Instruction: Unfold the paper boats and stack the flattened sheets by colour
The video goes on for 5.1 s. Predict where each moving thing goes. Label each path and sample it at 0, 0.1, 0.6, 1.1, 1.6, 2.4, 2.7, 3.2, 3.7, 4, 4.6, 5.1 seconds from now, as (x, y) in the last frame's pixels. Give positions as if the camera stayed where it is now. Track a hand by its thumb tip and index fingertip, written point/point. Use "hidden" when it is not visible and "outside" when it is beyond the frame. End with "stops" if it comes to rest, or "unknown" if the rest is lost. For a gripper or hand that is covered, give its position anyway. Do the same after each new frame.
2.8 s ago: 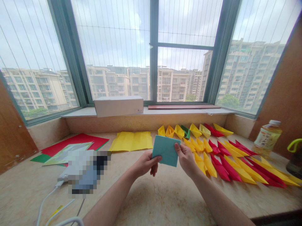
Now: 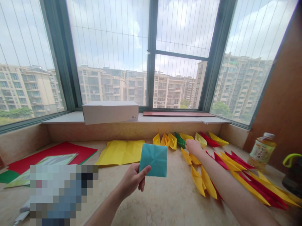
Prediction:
teal origami paper boat: (154, 161) (153, 160) (154, 159) (154, 160) (154, 159) (154, 160) (154, 160) (154, 160) (154, 159) (154, 159) (149, 155) (148, 153)
yellow paper boat: (187, 137) (186, 137) (189, 139) (189, 139) (189, 139) (188, 137) (188, 137) (190, 140) (193, 145) stops
left hand: (151, 166)/(144, 181) (151, 166)/(143, 182) (152, 167)/(143, 185) (152, 166)/(143, 185) (152, 166)/(143, 186) (153, 167)/(143, 186) (152, 166)/(143, 186) (152, 167)/(143, 186) (152, 167)/(143, 186) (152, 167)/(143, 185) (147, 163)/(141, 181) (147, 162)/(147, 165)
right hand: (186, 144)/(187, 146) (185, 144)/(187, 145) (194, 144)/(192, 144) (197, 144)/(196, 144) (197, 142)/(198, 143) (184, 142)/(186, 144) (183, 145)/(186, 145) unknown

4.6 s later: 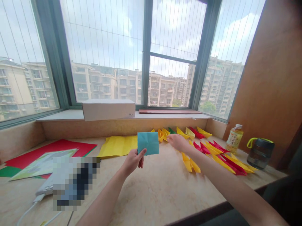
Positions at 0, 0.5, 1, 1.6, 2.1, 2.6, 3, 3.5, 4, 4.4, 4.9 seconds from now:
teal origami paper boat: (148, 143) (147, 142) (149, 144) (151, 149) (154, 149) (153, 149) (153, 154) (150, 154) (149, 153) (152, 152) (148, 146)
left hand: (147, 149)/(142, 163) (147, 148)/(146, 152) (142, 146)/(136, 139) (147, 151)/(147, 153) (146, 149)/(145, 146) (146, 147)/(143, 147) (150, 150)/(149, 150) (148, 147)/(147, 149) (146, 146)/(141, 138) (152, 153)/(152, 147) (151, 148)/(155, 147)
right hand: (168, 139)/(168, 141) (154, 143)/(155, 137) (154, 154)/(151, 145) (158, 149)/(154, 148) (162, 143)/(159, 146) (162, 143)/(159, 145) (158, 146)/(158, 136) (157, 147)/(154, 149) (152, 152)/(149, 150) (154, 151)/(151, 155) (155, 148)/(153, 145)

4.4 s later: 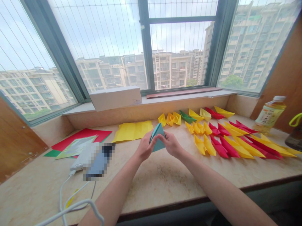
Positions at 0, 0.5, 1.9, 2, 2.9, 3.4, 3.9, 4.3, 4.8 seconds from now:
teal origami paper boat: (158, 137) (153, 131) (156, 132) (157, 134) (158, 137) (158, 138) (158, 141) (158, 141) (155, 139)
left hand: (158, 137)/(158, 131) (155, 133)/(160, 131) (156, 135)/(157, 132) (156, 136)/(158, 132) (157, 140)/(155, 137) (159, 138)/(158, 132) (159, 134)/(155, 138) (157, 133)/(156, 132) (153, 132)/(152, 130)
right hand: (158, 135)/(157, 139) (160, 133)/(158, 130) (159, 135)/(157, 134) (158, 136)/(156, 131) (159, 139)/(160, 137) (158, 140)/(159, 130) (158, 136)/(157, 136) (158, 136)/(157, 132) (157, 144)/(154, 139)

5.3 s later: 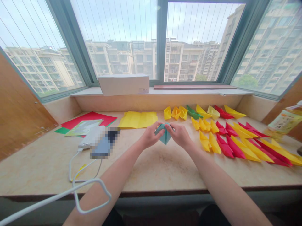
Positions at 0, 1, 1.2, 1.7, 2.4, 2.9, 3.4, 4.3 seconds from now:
teal origami paper boat: (164, 133) (172, 126) (173, 126) (172, 133) (166, 130) (168, 129) (170, 131) (165, 128)
left hand: (165, 131)/(165, 127) (166, 127)/(157, 128) (168, 129)/(159, 130) (171, 142)/(172, 128) (168, 127)/(169, 133) (168, 131)/(165, 137) (171, 136)/(168, 137) (167, 126)/(171, 121)
right hand: (166, 126)/(168, 132) (191, 115)/(187, 122) (195, 114)/(190, 121) (181, 120)/(182, 125) (171, 122)/(175, 132) (174, 121)/(174, 135) (182, 118)/(170, 122) (170, 120)/(166, 114)

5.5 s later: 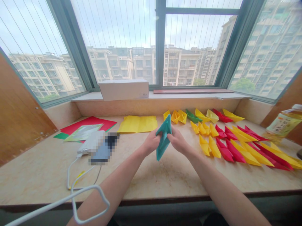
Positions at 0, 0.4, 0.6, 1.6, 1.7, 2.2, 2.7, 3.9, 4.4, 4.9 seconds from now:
teal origami paper boat: (164, 136) (165, 138) (165, 136) (163, 134) (162, 134) (165, 135) (152, 127) (159, 120) (157, 120) (153, 119)
creased yellow paper sheet: (138, 124) (138, 124) (138, 124) (138, 124) (138, 124) (138, 124) (138, 124) (132, 125) (129, 123) (121, 114)
left hand: (165, 133)/(168, 133) (164, 135)/(167, 137) (164, 135)/(166, 137) (164, 132)/(167, 134) (163, 132)/(166, 133) (162, 132)/(165, 135) (150, 126)/(152, 125) (149, 133)/(147, 136) (144, 133)/(142, 127) (137, 125)/(130, 115)
right hand: (166, 135)/(161, 130) (168, 136)/(164, 134) (169, 135)/(165, 134) (169, 125)/(166, 120) (169, 126)/(163, 122) (167, 137)/(163, 135) (157, 142)/(156, 127) (160, 127)/(161, 130) (159, 125)/(160, 127) (154, 125)/(154, 128)

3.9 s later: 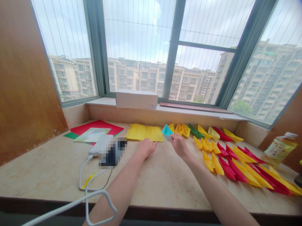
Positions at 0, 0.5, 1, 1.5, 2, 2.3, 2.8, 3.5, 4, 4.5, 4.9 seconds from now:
teal origami paper boat: (167, 131) (166, 131) (161, 130) (162, 127) stops
creased yellow paper sheet: (145, 133) (142, 130) (140, 121) (140, 120) (144, 121) stops
left hand: (157, 143)/(154, 145) (151, 142)/(150, 136) (147, 133)/(142, 123) (147, 133)/(141, 124) (148, 133)/(142, 124) stops
right hand: (169, 138)/(169, 141) (168, 136)/(168, 138) (161, 136)/(161, 139) (161, 132)/(161, 134) (165, 131)/(165, 127) (173, 134)/(173, 130) (173, 134)/(170, 133) (173, 134)/(171, 134) (173, 134)/(171, 133) (170, 135)/(167, 134) (169, 134)/(167, 136)

